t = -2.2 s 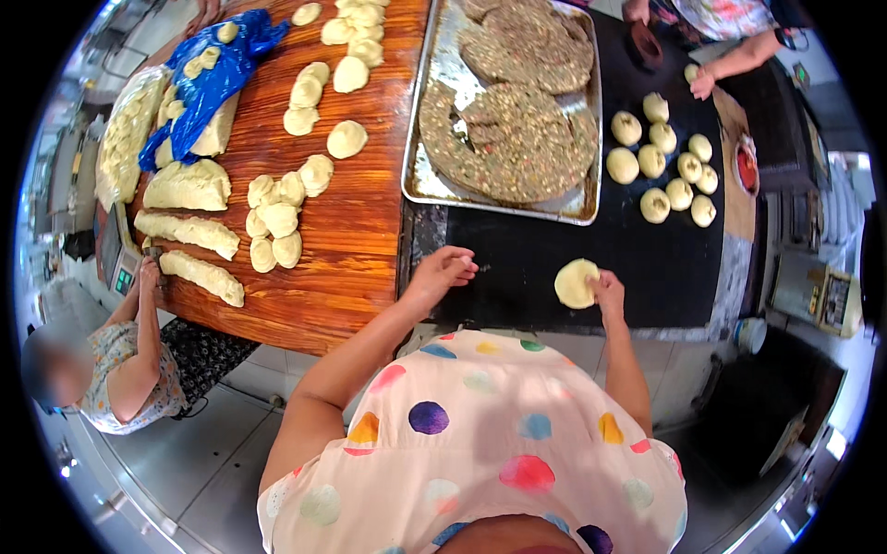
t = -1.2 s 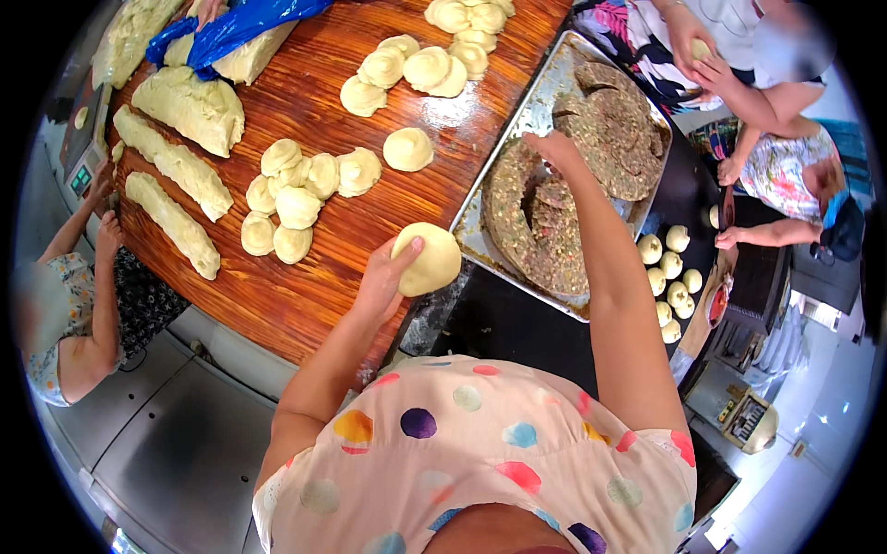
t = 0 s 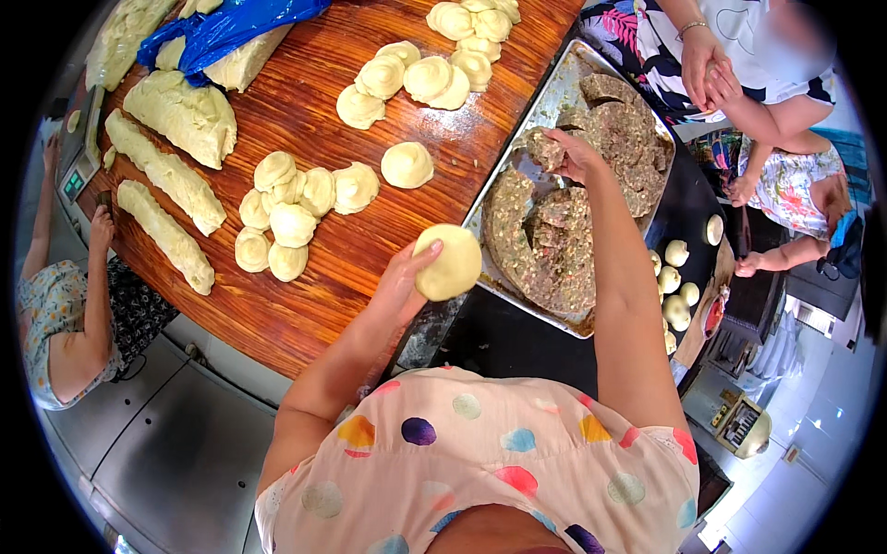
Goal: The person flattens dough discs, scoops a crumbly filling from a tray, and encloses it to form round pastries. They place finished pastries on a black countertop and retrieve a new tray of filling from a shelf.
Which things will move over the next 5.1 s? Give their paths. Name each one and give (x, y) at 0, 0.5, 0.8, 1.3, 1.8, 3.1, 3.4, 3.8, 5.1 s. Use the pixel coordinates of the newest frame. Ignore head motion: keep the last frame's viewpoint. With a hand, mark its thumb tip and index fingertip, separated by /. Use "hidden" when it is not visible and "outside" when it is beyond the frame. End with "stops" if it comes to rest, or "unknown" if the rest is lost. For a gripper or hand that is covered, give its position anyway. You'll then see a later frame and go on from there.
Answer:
dough disc / round pastry: (448, 262) (514, 202) (535, 224) (577, 268) (560, 281) (607, 254) (607, 254) (586, 277) (578, 282)
chunk of crumbly filling: (545, 148) (590, 160) (553, 208) (580, 258) (560, 277) (607, 259) (605, 257) (588, 275) (579, 281)
left hand: (439, 244)/(452, 238) (504, 173)/(518, 174) (546, 164)/(558, 169) (582, 235)/(587, 225) (568, 246)/(573, 243) (617, 233)/(612, 221) (622, 234)/(616, 225) (614, 228)/(607, 245) (609, 247)/(600, 261)
right hand: (545, 131)/(541, 138) (599, 144)/(590, 142) (546, 211)/(569, 182) (625, 260)/(605, 230) (633, 282)/(598, 235) (640, 252)/(631, 239) (626, 240)/(625, 228) (640, 271)/(613, 243) (628, 279)/(609, 260)

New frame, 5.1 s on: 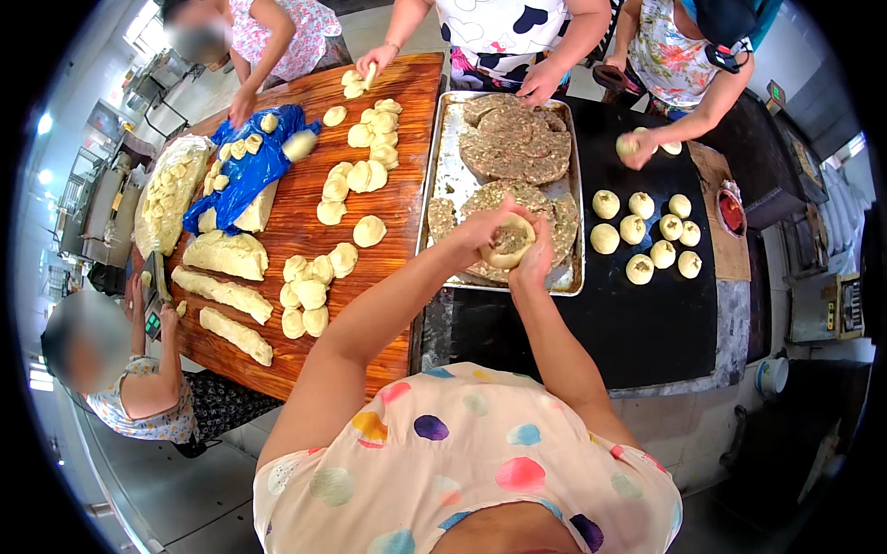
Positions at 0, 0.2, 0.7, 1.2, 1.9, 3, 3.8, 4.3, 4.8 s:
dough disc / round pastry: (507, 241) (501, 240) (521, 243) (538, 258) (529, 252) (526, 248) (515, 234) (536, 263) (542, 280)
chunk of crumbly filling: (507, 240) (500, 237) (521, 243) (538, 256) (531, 250) (528, 245) (512, 232) (532, 260) (543, 284)
left hand: (504, 199)/(522, 219) (480, 201)/(509, 211) (512, 201)/(523, 225) (521, 233)/(544, 234) (525, 223)/(533, 227) (498, 214)/(527, 222) (496, 203)/(521, 206) (547, 277)/(554, 236) (551, 271)/(558, 252)
right hand: (548, 214)/(519, 210) (537, 213)/(508, 211) (554, 215)/(524, 207) (557, 237)/(541, 226) (548, 235)/(527, 223) (569, 226)/(531, 220) (491, 263)/(540, 200) (510, 286)/(550, 207) (519, 292)/(546, 241)

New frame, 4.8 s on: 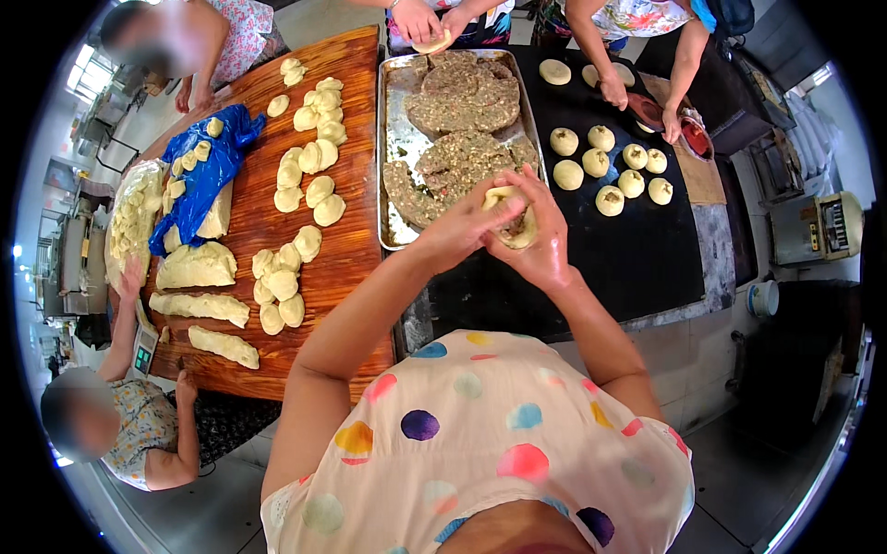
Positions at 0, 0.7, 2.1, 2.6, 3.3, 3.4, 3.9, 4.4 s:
dough disc / round pastry: (511, 217) (488, 195) (475, 221) (502, 247) (553, 184) (575, 178) (584, 103) (570, 114)
chunk of crumbly filling: (513, 222) (496, 196) hidden hidden hidden hidden hidden hidden
left hand: (518, 205)/(524, 188) (461, 147)/(485, 142) (435, 180)/(475, 176) (475, 175)/(526, 192) (505, 151)/(541, 170) (494, 156)/(523, 176) (403, 214)/(418, 221) (323, 220)/(324, 221)
right hand: (489, 234)/(506, 174) (470, 191)/(479, 157) (481, 198)/(481, 181) (501, 221)/(493, 205) (574, 159)/(558, 164) (597, 152)/(585, 153) (597, 98)/(597, 96) (548, 119)/(539, 120)

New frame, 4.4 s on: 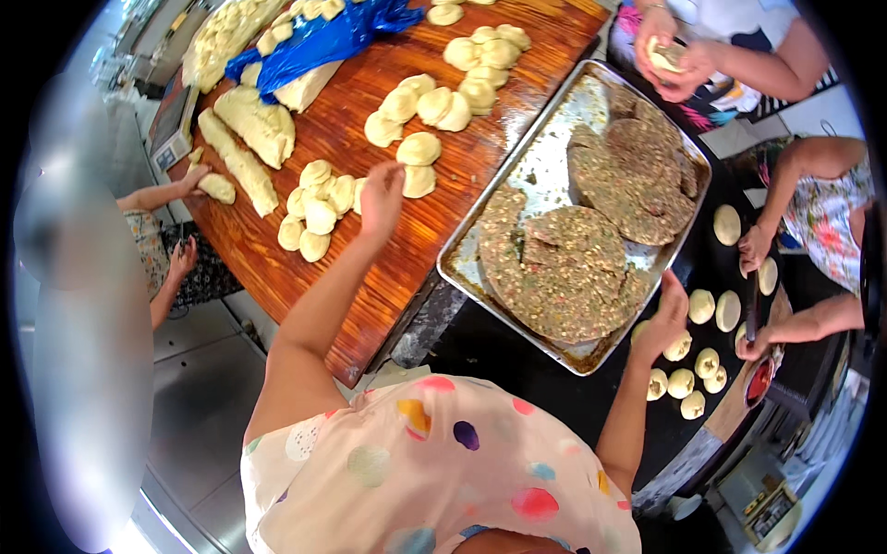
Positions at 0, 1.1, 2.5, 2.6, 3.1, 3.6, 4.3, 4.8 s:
bunch of small dough pieces: (416, 107) (444, 108) (494, 306) stops
round dough piece: hidden (470, 111) (577, 392) (574, 392) (563, 385) (575, 387) stops
small dough piece: hidden (448, 104) (538, 367) (537, 358) (534, 348) (526, 355) stops
left hand: (400, 174)/(400, 172) (437, 122)/(431, 90) (529, 362)/(553, 369) (528, 349)/(548, 355) (517, 359)/(542, 341) (503, 358)/(516, 341) (516, 378)/(524, 365) (530, 390)/(536, 382)
right hand: (673, 288)/(665, 274) (446, 110)/(481, 111) (570, 408)/(582, 396) (580, 408)/(591, 397) (594, 363)/(619, 370) (612, 367)/(634, 373) (595, 377)/(618, 381) (576, 393)/(576, 403)

